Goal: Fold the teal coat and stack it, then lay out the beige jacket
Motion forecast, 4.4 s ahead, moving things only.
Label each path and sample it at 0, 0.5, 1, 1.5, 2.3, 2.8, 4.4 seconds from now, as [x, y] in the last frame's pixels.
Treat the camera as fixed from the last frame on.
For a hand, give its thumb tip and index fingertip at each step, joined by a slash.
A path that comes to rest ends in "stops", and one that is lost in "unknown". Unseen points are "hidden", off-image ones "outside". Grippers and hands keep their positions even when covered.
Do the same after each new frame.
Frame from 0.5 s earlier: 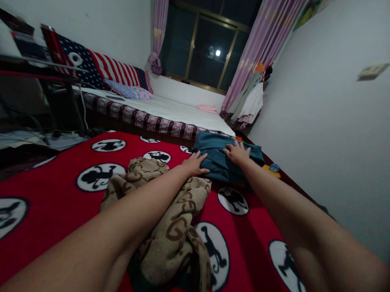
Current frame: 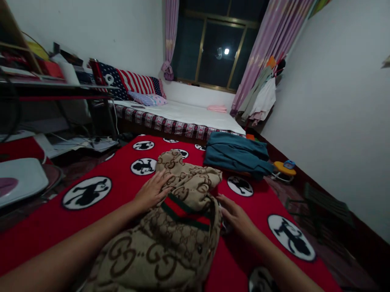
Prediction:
beige patterned jacket: [174, 217] [162, 245] [171, 262] [163, 261] [147, 259] [151, 235] [142, 244]
left hand: [171, 188]/[173, 176] [167, 208]/[166, 200] [212, 278]/[215, 252] unknown
right hand: [217, 208]/[213, 198] [212, 224]/[215, 207] [226, 243]/[233, 213] [204, 255]/[203, 228] [212, 251]/[207, 222] [207, 249]/[212, 215] [303, 280]/[300, 255]

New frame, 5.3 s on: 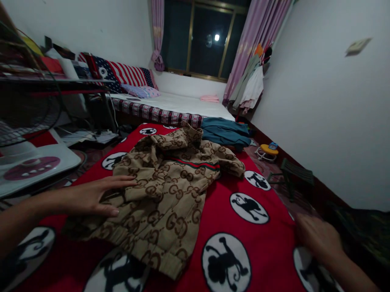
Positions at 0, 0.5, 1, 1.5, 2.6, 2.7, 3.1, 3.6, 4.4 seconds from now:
beige patterned jacket: [165, 188] [169, 185] [188, 204] [180, 201] [179, 198] [179, 198] [179, 194] [183, 202] [184, 204]
left hand: [117, 208]/[136, 183] [129, 208]/[146, 190] [125, 254]/[130, 253] unknown
right hand: [297, 221]/[297, 225] [197, 206]/[188, 199] [241, 234]/[235, 235] [242, 169]/[247, 162] [217, 157]/[224, 147] [214, 159]/[223, 147] [219, 145]/[215, 141] [208, 176]/[208, 167] [217, 179]/[215, 172]

